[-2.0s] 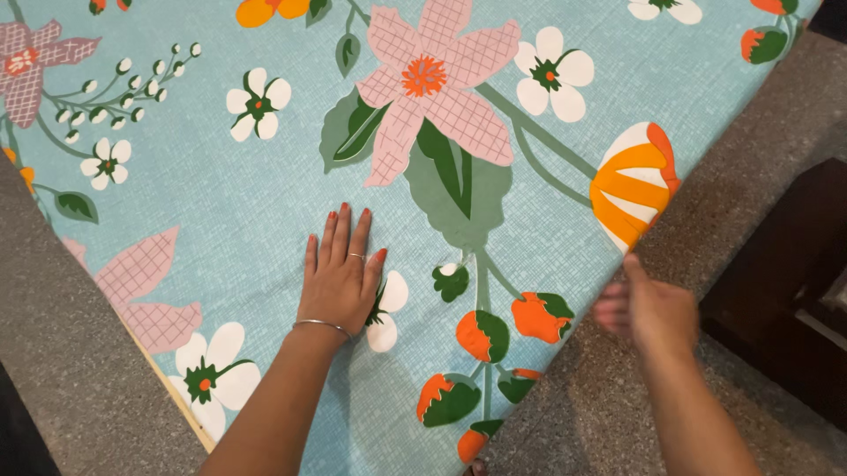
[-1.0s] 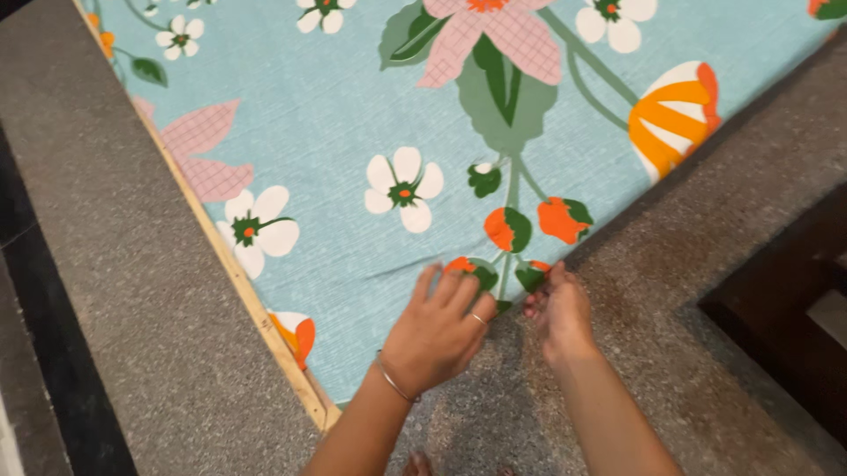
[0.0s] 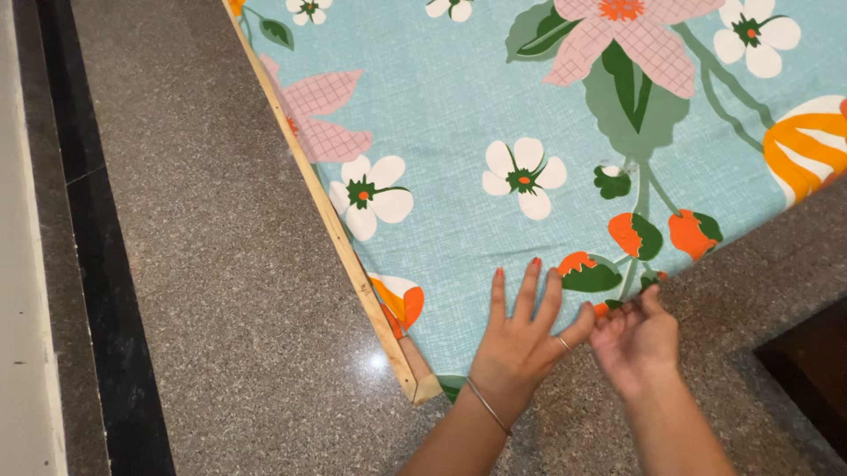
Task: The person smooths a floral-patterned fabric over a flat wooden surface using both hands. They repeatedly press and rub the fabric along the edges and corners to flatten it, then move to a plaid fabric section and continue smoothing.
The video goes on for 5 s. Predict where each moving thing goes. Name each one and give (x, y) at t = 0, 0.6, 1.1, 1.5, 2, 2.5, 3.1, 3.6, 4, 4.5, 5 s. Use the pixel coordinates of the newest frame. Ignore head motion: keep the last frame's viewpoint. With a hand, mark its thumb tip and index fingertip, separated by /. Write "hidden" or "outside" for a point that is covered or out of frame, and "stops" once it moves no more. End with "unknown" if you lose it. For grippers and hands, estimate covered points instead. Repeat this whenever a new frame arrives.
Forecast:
light blue floral bedsheet: (529, 152) (512, 155) (483, 166) (479, 173) (481, 172) (481, 178) (486, 195) (501, 185) (495, 193) (509, 196) (515, 193)
left hand: (556, 341)/(590, 304) (433, 328)/(430, 297) (344, 281)/(395, 277) (340, 254)/(414, 245) (405, 318)/(401, 294) (400, 313)/(396, 276) (338, 221)/(382, 206) (339, 267)/(349, 253) (433, 335)/(435, 308) (488, 383)/(482, 376) (493, 414)/(498, 398)
right hand: (654, 285)/(616, 275) (460, 303)/(494, 259) (411, 345)/(403, 283) (408, 360)/(397, 296) (408, 360)/(397, 299) (404, 363)/(396, 302) (411, 360)/(392, 306) (489, 350)/(492, 325) (583, 343)/(560, 333) (540, 348)/(535, 362) (533, 374)/(530, 390)

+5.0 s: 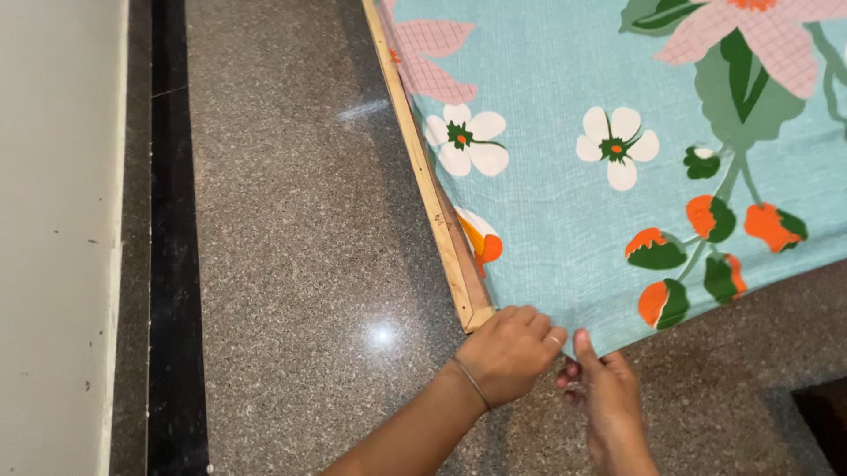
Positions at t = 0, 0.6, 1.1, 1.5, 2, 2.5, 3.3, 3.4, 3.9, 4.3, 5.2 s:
light blue floral bedsheet: (609, 152) (646, 145) (649, 132) (650, 141) (616, 151) (617, 145) (707, 115) (717, 101) (721, 98) (695, 117) (728, 116)
left hand: (543, 351)/(551, 338) (547, 384)/(550, 369) (544, 342)/(539, 326) (516, 285)/(540, 259) (459, 248)/(466, 218) (467, 251)/(468, 248) (457, 251)/(447, 215) (460, 212)/(459, 185) (798, 285)/(800, 261) (713, 265)/(708, 258) (702, 224)/(682, 253)
right hand: (582, 332)/(574, 348) (577, 361)/(566, 378) (568, 310)/(564, 315) (576, 305)/(577, 318) (589, 310)/(593, 321) (610, 299)/(611, 300) (828, 241)/(755, 243) (840, 238)/(768, 244) (776, 259)/(776, 270) (807, 248)/(815, 244) outside

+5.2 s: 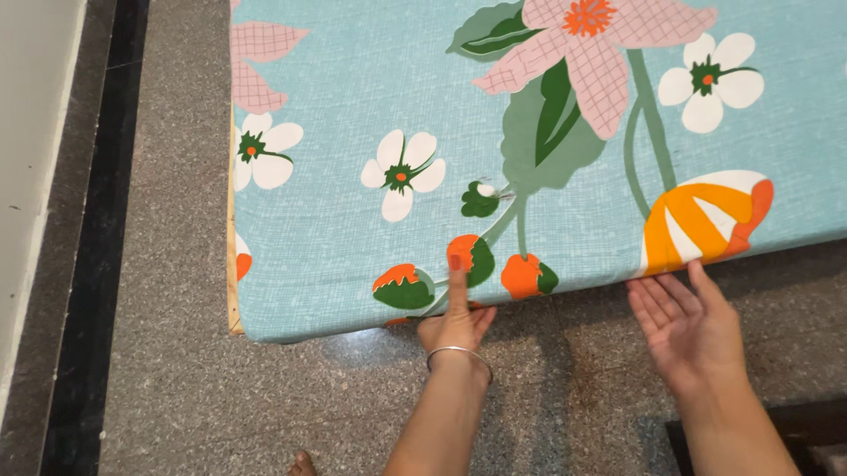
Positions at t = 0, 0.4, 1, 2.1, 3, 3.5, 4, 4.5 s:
light blue floral bedsheet: (516, 152) (515, 157) (545, 124) (740, 108) (659, 91) (546, 94) (387, 98) (377, 97)
left hand: (458, 263)/(470, 287) (456, 268)/(466, 270) (520, 290)/(529, 313) outside/(791, 212) (692, 301)/(691, 287) (396, 189)/(342, 149) (331, 201)/(267, 180) (308, 187)/(252, 146)
right hand: (698, 259)/(651, 271) (642, 252)/(618, 262) (627, 269)/(635, 278) outside outside unknown

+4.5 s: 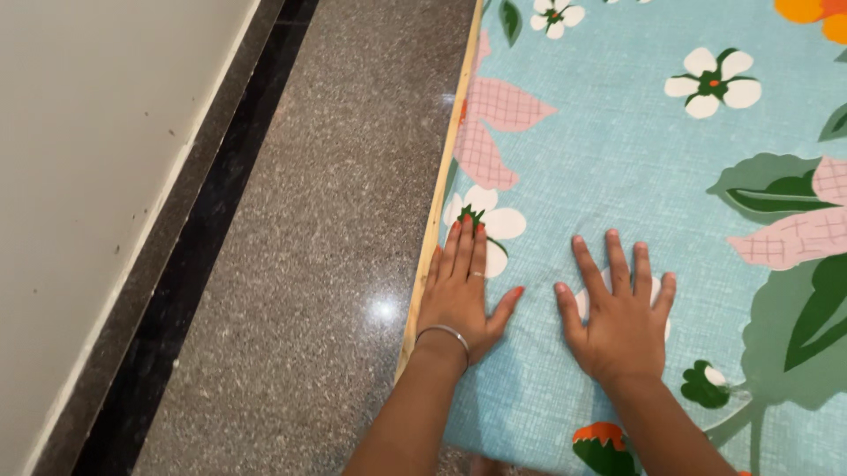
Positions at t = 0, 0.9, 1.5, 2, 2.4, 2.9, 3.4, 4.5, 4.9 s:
light blue floral bedsheet: (642, 238) (662, 210) (638, 213) (627, 163) (637, 118) (671, 99) (670, 75) (641, 99) (643, 79)
left hand: (519, 290)/(473, 225) (470, 221)/(464, 224) (473, 141)/(458, 144) (500, 132)/(487, 146) (487, 88)/(473, 80) (554, 84)/(531, 35) (547, 75)/(537, 29) (473, 63)/(477, 69) (476, 63)/(471, 66)
right hand: (559, 291)/(577, 244) (563, 281)/(579, 233) (552, 178)/(579, 163) (552, 156)/(577, 137) (554, 160)/(575, 142) (554, 156)/(579, 135) (747, 154)/(798, 131) (550, 78)/(580, 60) (554, 83)/(579, 62)

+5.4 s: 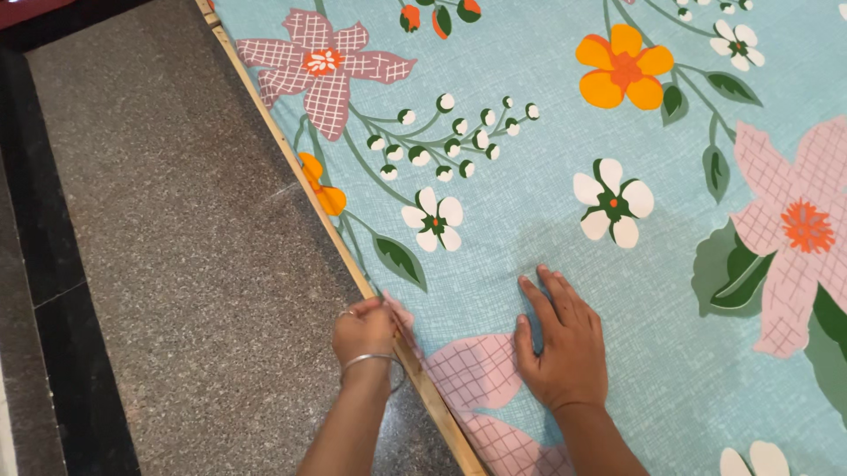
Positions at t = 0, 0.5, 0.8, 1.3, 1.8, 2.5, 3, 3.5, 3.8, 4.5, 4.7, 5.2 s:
light blue floral bedsheet: (582, 218) (577, 223) (577, 223) (585, 242) (586, 242) (575, 248) (561, 247) (561, 256) (559, 256) (574, 294) (591, 323) (606, 347)
left hand: (386, 306)/(388, 306) (385, 263)/(405, 288) (374, 286)/(374, 294) (367, 319)/(375, 288) (370, 326)/(380, 286) (344, 337)/(376, 287) (349, 326)/(367, 311) (388, 396)/(415, 353) (391, 412)/(420, 350) (428, 465)/(450, 416) (443, 468)/(460, 413) (451, 321)/(437, 263)
right hand: (525, 318)/(525, 282) (526, 320)/(527, 283) (527, 321)/(529, 285) (528, 319)/(529, 283) (527, 318)/(529, 283) (527, 322)/(530, 284) (528, 322)/(530, 285) (528, 322)/(528, 285) (528, 322)/(530, 285) (531, 323)/(532, 288) (534, 331)/(537, 296) (530, 350)/(536, 305)

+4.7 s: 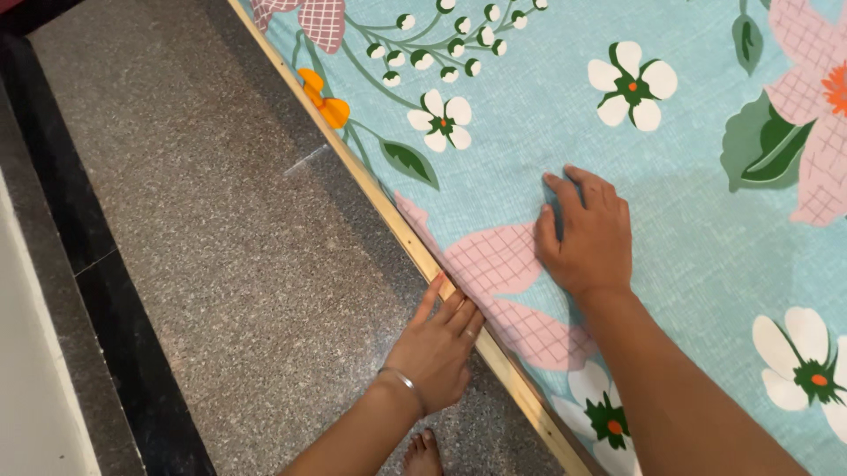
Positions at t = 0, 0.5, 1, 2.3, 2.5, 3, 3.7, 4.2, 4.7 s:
light blue floral bedsheet: (609, 198) (626, 215) (581, 140) (565, 73) (553, 61) (511, 48) (462, 43) (455, 22) (473, 25)
left hand: (465, 355)/(479, 305) (463, 206)/(445, 150) (402, 126)/(361, 87) (420, 121)/(381, 77) (416, 119)/(379, 76) (311, 80)/(296, 99) (310, 100)/(303, 101) (305, 109)/(311, 94) (317, 111)/(319, 93)
right hand: (549, 215)/(551, 180) (546, 233)/(550, 189) (548, 209)/(554, 158) (512, 100)/(522, 56) (449, 119)/(445, 76) (473, 69)/(487, 23) (421, 44)/(434, 13) stops

